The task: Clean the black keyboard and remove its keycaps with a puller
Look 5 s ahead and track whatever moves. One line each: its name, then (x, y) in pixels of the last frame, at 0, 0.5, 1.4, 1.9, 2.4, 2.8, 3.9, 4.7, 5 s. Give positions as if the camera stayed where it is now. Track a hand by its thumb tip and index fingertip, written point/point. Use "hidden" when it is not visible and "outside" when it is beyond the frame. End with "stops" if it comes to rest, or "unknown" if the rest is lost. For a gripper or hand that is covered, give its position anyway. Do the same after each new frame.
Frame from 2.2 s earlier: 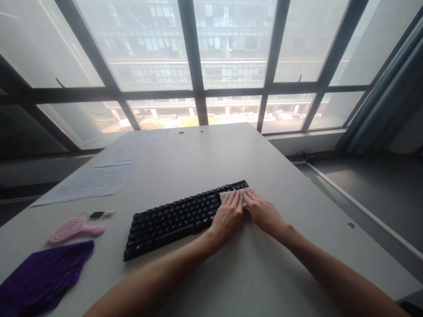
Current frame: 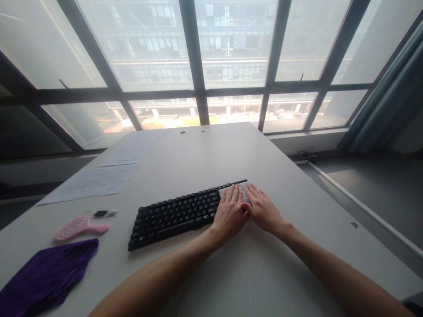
white cleaning wipe: (238, 191) (238, 192) (237, 194) (241, 196) (244, 197) (241, 196) stops
left hand: (250, 208)/(243, 190) (251, 212)/(245, 191) (248, 213)/(241, 193) (243, 209)/(246, 196) (241, 210)/(249, 197) (243, 208)/(248, 196) (242, 207)/(241, 205) (240, 208)/(242, 197) (238, 209)/(241, 196)
right hand: (242, 202)/(244, 188) (242, 203)/(245, 189) (238, 209)/(238, 192) (244, 205)/(239, 197) (251, 203)/(242, 198) (250, 201)/(243, 203) (243, 204)/(238, 197) stops

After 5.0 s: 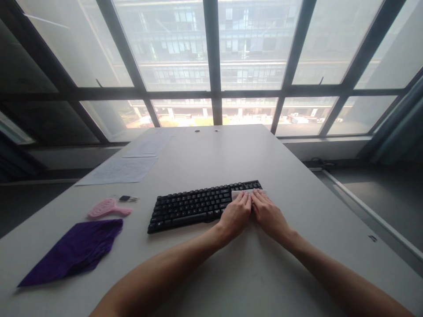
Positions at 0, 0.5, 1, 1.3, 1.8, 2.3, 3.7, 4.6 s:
white cleaning wipe: (249, 195) (247, 196) (213, 200) (200, 203) (199, 204) (198, 204) (196, 209) (197, 209)
left hand: (248, 207)/(252, 196) (248, 203)/(251, 197) (209, 209)/(215, 200) (200, 220)/(200, 205) (200, 224)/(199, 205) (198, 225)/(198, 205) (193, 226)/(195, 209) (187, 224)/(195, 209)
right hand: (254, 204)/(249, 193) (254, 202)/(247, 201) (215, 207)/(210, 205) (203, 212)/(194, 208) (201, 216)/(193, 210) (203, 216)/(194, 210) (201, 222)/(190, 214) (203, 221)/(192, 213)

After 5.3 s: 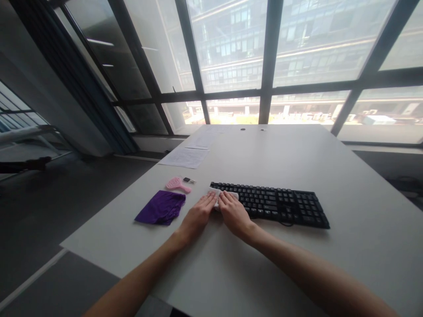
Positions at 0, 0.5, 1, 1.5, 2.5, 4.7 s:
white cleaning wipe: (220, 196) (224, 199) (260, 206) (292, 209) (300, 193) (335, 173)
left hand: (208, 209)/(219, 196) (215, 212)/(222, 201) (253, 215)/(260, 207) (285, 220)/(289, 209) (282, 215)/(279, 192) (207, 191)/(206, 184)
right hand: (223, 207)/(217, 197) (225, 210)/(219, 200) (268, 216)/(255, 208) (305, 220)/(291, 213) (315, 185)/(314, 189) unknown

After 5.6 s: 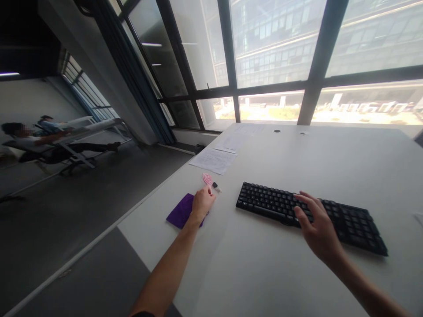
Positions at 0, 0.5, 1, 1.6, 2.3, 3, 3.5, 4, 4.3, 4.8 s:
pink brush: (208, 182) (238, 183) (258, 183) (252, 184) (253, 181) (249, 187) (253, 186) (251, 188) stops
left hand: (211, 195)/(212, 195) (235, 200)/(233, 201) (249, 204)/(253, 202) (247, 204)/(242, 192) stops
right hand: (297, 207)/(294, 198) (260, 207)/(256, 199) (261, 190)/(259, 182) (258, 188)/(255, 183) (257, 185)/(255, 185) (257, 192)/(253, 188) (260, 193)/(257, 187) (259, 196)/(254, 188) stops

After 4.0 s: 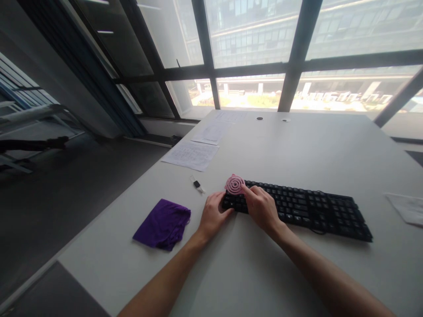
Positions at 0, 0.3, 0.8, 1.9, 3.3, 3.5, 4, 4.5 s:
pink brush: (238, 187) (237, 187) (236, 187) (238, 186) (236, 190) (235, 190) (234, 192) (233, 195)
left hand: (232, 208)/(228, 192) (232, 208)/(228, 192) (232, 207)/(228, 192) (232, 207)/(228, 192) (231, 208)/(225, 184) (231, 208)/(227, 186) (226, 199)/(226, 188) (219, 196)/(225, 192)
right hand: (247, 195)/(240, 186) (246, 195)/(239, 188) (245, 195)/(239, 188) (248, 194)/(240, 187) (244, 198)/(237, 191) (245, 199)/(237, 192) (243, 199)/(236, 194) (242, 200)/(237, 199)

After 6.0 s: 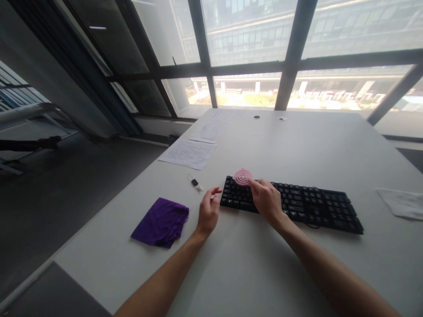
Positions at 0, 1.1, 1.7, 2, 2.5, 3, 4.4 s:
pink brush: (245, 179) (247, 177) (241, 184) (243, 180) (238, 186) (233, 195) (241, 194)
left hand: (217, 194)/(219, 188) (218, 195)/(221, 189) (218, 195)/(221, 189) (218, 195)/(221, 189) (224, 198)/(228, 188) (225, 199)/(230, 191) (239, 205)/(241, 187)
right hand: (252, 185)/(248, 182) (254, 183)/(250, 179) (248, 190)/(242, 186) (250, 186)/(246, 182) (245, 190)/(242, 187) (240, 198)/(236, 196) (249, 197)/(241, 198)

